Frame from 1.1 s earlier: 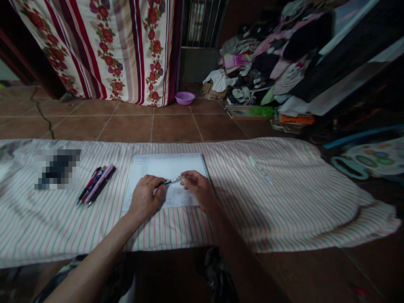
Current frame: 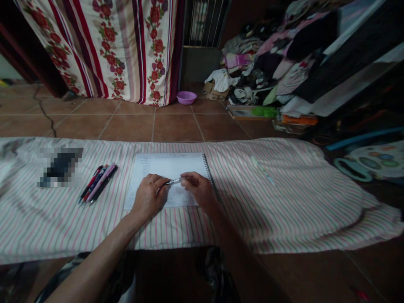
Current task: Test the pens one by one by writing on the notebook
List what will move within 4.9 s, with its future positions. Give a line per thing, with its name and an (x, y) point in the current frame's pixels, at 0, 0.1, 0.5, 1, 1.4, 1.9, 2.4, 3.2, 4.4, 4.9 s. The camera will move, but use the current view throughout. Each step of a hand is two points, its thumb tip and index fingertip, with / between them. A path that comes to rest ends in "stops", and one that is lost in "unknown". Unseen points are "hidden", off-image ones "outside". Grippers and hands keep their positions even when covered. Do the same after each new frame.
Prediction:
right hand: (183, 182)/(181, 177) (183, 183)/(180, 178) (183, 184)/(180, 181) (183, 183)/(182, 187) (182, 181)/(183, 192) (184, 183)/(180, 180) stops

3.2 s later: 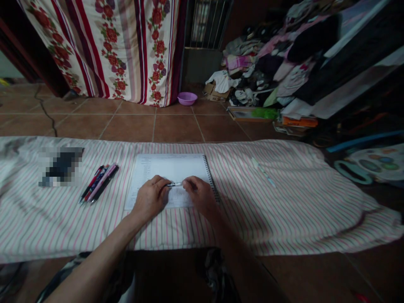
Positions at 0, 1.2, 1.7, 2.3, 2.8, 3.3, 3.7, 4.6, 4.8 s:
black and silver pen: (169, 185) (169, 183) (169, 184) (169, 185) (169, 185) (169, 184) (171, 185) (177, 189) (183, 186)
left hand: (166, 186)/(171, 184) (166, 186)/(170, 183) (167, 186)/(171, 183) (167, 187)/(171, 185) (167, 186)/(171, 185) (167, 186)/(171, 184) (169, 187)/(174, 185) (177, 185)/(181, 186) (176, 186)/(181, 182)
right hand: (184, 182)/(183, 185) (184, 183)/(181, 181) (184, 183)/(182, 182) (185, 183)/(182, 183) (185, 183)/(182, 183) (184, 183)/(182, 179) (183, 182)/(181, 177) (188, 176)/(188, 171) (195, 173)/(197, 168)

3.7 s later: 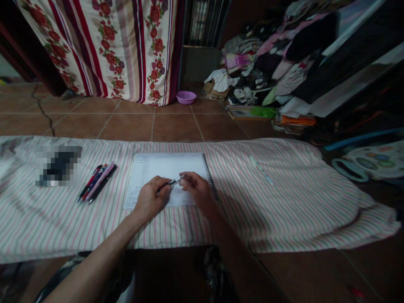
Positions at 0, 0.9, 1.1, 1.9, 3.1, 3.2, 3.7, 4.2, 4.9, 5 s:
black and silver pen: (169, 183) (175, 188) (181, 185) (183, 183) (186, 186) (189, 184) (211, 171) (214, 171) (213, 177) (212, 177)
left hand: (168, 186)/(173, 184) (175, 184)/(180, 184) (174, 185)/(180, 181) (178, 200)/(183, 187) (189, 216)/(194, 198) (186, 209)/(191, 191) (180, 200)/(188, 197) (184, 199)/(191, 195) stops
right hand: (182, 181)/(179, 176) (186, 175)/(187, 170) (194, 171)/(195, 167) (188, 177)/(185, 169) (181, 181)/(179, 173) (184, 179)/(182, 171) (197, 168)/(193, 169) (198, 168)/(198, 168) (198, 176)/(197, 178) (198, 176)/(196, 178)

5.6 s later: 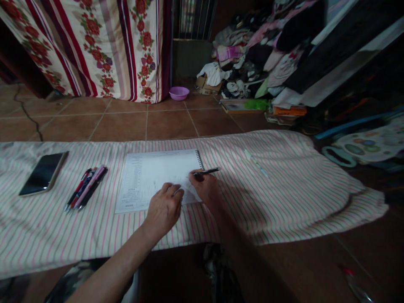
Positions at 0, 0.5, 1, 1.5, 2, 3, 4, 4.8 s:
black and silver pen: (205, 173) (205, 173) (204, 171) (203, 173) (203, 173) (216, 169) (261, 159) (257, 162)
right hand: (191, 174)/(190, 175) (191, 176)/(190, 176) (191, 176)/(189, 177) (191, 175)/(190, 176) (191, 175)/(190, 176) (202, 173)/(198, 176) (261, 165)/(262, 166) (264, 168)/(263, 169)

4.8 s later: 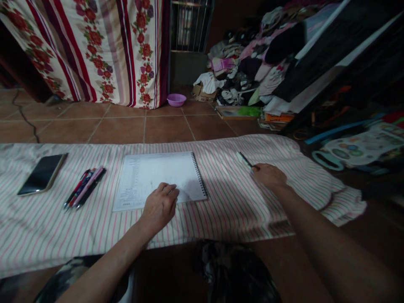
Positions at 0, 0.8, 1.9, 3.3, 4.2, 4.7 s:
pink pen: (90, 185) (90, 185) (92, 176) (156, 172) (161, 173) (163, 169)
left hand: (175, 199)/(180, 193) (152, 190)/(157, 186) (92, 182)/(92, 177) (158, 170)/(158, 168) (161, 178)/(163, 176) (154, 175)/(151, 165)
right hand: (254, 169)/(254, 170) (168, 172)/(164, 169) (161, 174)/(156, 173) (170, 169)/(167, 168) (170, 167)/(168, 169) (179, 164)/(176, 168)

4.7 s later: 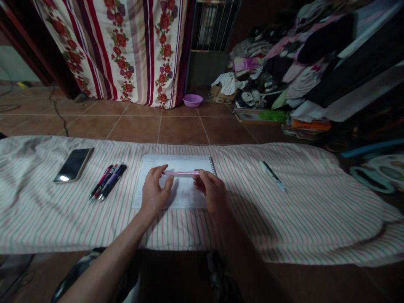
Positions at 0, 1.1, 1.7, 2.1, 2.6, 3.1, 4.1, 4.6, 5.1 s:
pink pen: (182, 173) (168, 184) (169, 181) (170, 183) (183, 181) (182, 186) stops
left hand: (173, 178)/(170, 168) (163, 173)/(169, 174) (162, 173)/(167, 173) (164, 173)/(170, 173) (185, 184)/(188, 186) (183, 188)/(185, 187) (184, 186)/(187, 187) (183, 187)/(186, 188) (182, 188)/(186, 191)
right hand: (200, 170)/(194, 173) (183, 183)/(176, 188) (178, 192)/(175, 187) (178, 195)/(176, 193) (189, 178)/(185, 180) (190, 177)/(187, 177) (188, 178)/(185, 175) (189, 176)/(189, 180) (190, 177)/(190, 182)

